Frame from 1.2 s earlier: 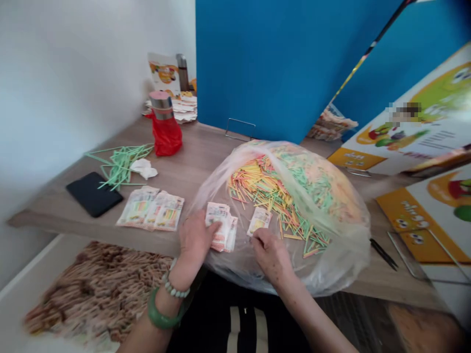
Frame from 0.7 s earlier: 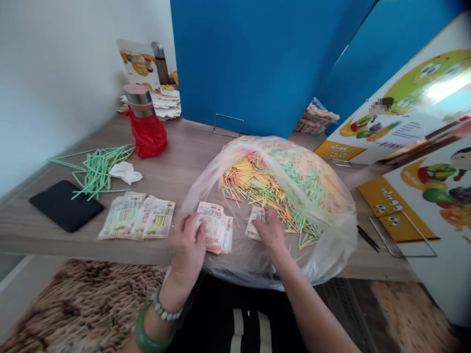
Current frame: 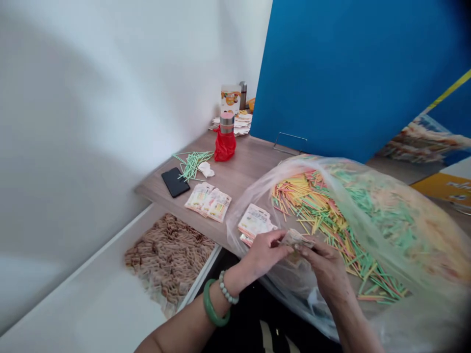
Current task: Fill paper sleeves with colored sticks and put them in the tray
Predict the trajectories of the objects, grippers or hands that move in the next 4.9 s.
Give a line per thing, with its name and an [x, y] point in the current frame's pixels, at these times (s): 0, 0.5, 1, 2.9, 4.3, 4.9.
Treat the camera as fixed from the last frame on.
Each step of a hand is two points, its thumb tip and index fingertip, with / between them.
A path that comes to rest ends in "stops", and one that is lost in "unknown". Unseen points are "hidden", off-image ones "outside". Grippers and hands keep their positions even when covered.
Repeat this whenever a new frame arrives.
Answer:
printed paper sleeve: [294, 243] [206, 198] [210, 202] stops
printed paper sleeve: [254, 221] [254, 221] [257, 227] [256, 227] [278, 238] [285, 245]
small bunch of colored sticks: hidden hidden hidden [312, 185] [307, 238] [319, 227]
left hand: [293, 250]/[297, 246] [210, 193]/[213, 191] [248, 211]/[249, 205] [262, 222]/[263, 217] [293, 234]/[288, 233] [302, 248]/[291, 250]
right hand: [293, 246]/[292, 240] [259, 222]/[267, 215] [274, 221]/[266, 221] [307, 179]/[309, 177] [308, 237]/[302, 233] [319, 216]/[314, 214]

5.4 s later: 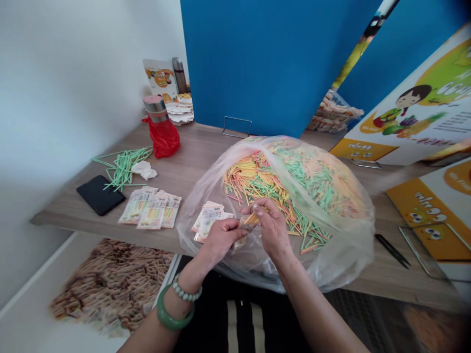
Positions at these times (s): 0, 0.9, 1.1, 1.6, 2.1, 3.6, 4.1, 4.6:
printed paper sleeve: [240, 233] [232, 228] [236, 221] [212, 231] [139, 204] [158, 212] stops
printed paper sleeve: [209, 217] [209, 217] [209, 217] [209, 217] [209, 217] [247, 233] [246, 230] [257, 238]
small bunch of colored sticks: [251, 220] [232, 228] [235, 223] [210, 234] hidden hidden hidden hidden
small bunch of colored sticks: hidden hidden hidden hidden hidden hidden [279, 196] [273, 205]
left hand: [252, 231]/[241, 238] [240, 215]/[242, 219] [236, 212]/[238, 216] [208, 223]/[209, 230] [163, 204]/[156, 196] [244, 238]/[249, 241] [241, 236]/[248, 237] [255, 234]/[264, 226]
right hand: [255, 207]/[252, 210] [238, 218]/[230, 207] [242, 223]/[237, 219] [217, 235]/[217, 238] [221, 221]/[224, 211] [256, 193]/[258, 191] [280, 193]/[275, 192] unknown

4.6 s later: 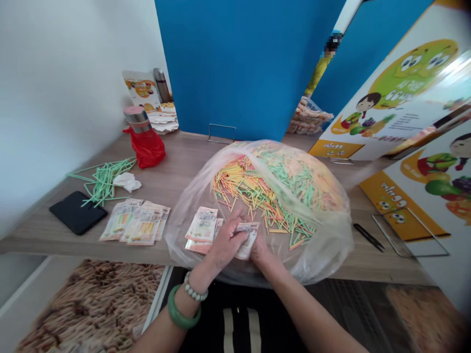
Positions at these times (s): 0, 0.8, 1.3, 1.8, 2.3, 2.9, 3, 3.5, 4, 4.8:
printed paper sleeve: [247, 239] [230, 223] [233, 231] [233, 237] [240, 238] [239, 226] [242, 217] [257, 208] [242, 214] [126, 218]
small bunch of colored sticks: [260, 206] [250, 222] [245, 224] [257, 216] [245, 216] [240, 217] [242, 211] [257, 208] [241, 217] hidden
left hand: [245, 235]/[253, 227] [237, 222]/[237, 212] [235, 223]/[237, 220] [237, 234]/[234, 240] [246, 236]/[238, 241] [245, 223]/[245, 230] [245, 215]/[249, 220] [259, 202]/[263, 206] [246, 215]/[246, 216] [149, 217]/[145, 208]

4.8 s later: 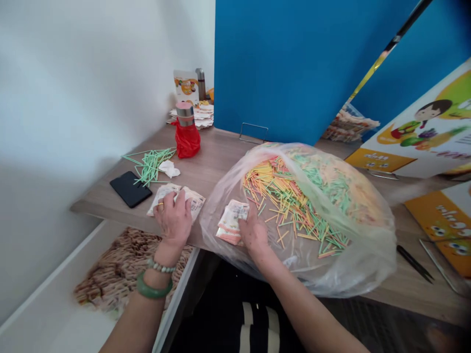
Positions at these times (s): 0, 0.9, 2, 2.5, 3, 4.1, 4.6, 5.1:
printed paper sleeve: [171, 198] [183, 209] stops
printed paper sleeve: [235, 215] [242, 256] [252, 237] [263, 247] [275, 255] [271, 249] stops
left hand: [190, 201]/[186, 192] [238, 261]/[240, 265] [256, 237]/[259, 240] [262, 248]/[266, 253] [273, 251]/[278, 253] [270, 252]/[269, 250] stops
right hand: [243, 219]/[246, 206] [256, 244]/[252, 244] [265, 211]/[263, 212] [274, 229]/[269, 226] [289, 220]/[295, 214] [293, 211]/[289, 210] [288, 212]/[285, 208] unknown

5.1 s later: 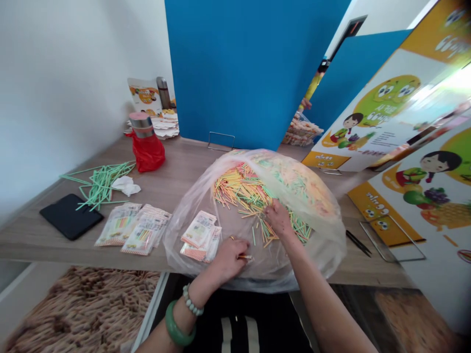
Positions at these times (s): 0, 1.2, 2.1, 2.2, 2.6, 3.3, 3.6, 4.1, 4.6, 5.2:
printed paper sleeve: [244, 257] [232, 226] [226, 235] [228, 238] [233, 243] [233, 244] [235, 241] [238, 242] [240, 244] [242, 247]
small bunch of colored sticks: hidden [246, 215] [243, 220] [240, 224] [256, 213] [258, 215] [264, 211] [253, 217] [247, 225] [252, 221]
left hand: [243, 260]/[242, 262] [233, 231]/[234, 234] [230, 225]/[227, 222] [231, 228]/[228, 225] [237, 233]/[237, 234] [235, 235]/[236, 239] [236, 237]/[230, 245] [240, 240]/[232, 246] [244, 240]/[238, 247] [244, 238]/[239, 248]

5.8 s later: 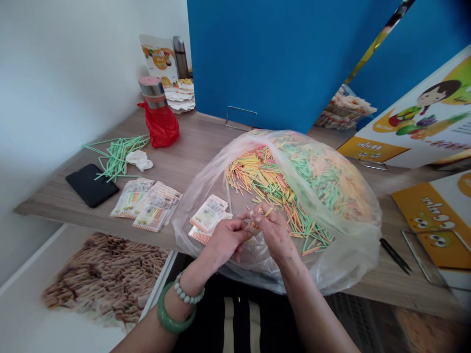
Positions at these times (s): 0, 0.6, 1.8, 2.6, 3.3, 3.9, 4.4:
printed paper sleeve: [249, 238] [265, 220] [186, 236] [151, 215] hidden hidden hidden
small bunch of colored sticks: [258, 220] [268, 207] [186, 239] hidden hidden hidden hidden
pile of filled paper sleeves: [146, 203] [146, 203] [146, 203] [146, 205] [145, 210] [118, 203] [125, 208]
left hand: [258, 232]/[250, 239] [270, 206]/[272, 213] [186, 219]/[188, 226] unknown
right hand: [252, 212]/[254, 220] [275, 195]/[261, 191] [190, 229]/[192, 234] [147, 213]/[165, 209] [155, 219]/[157, 204] [134, 221]/[134, 196] [136, 220]/[135, 200]

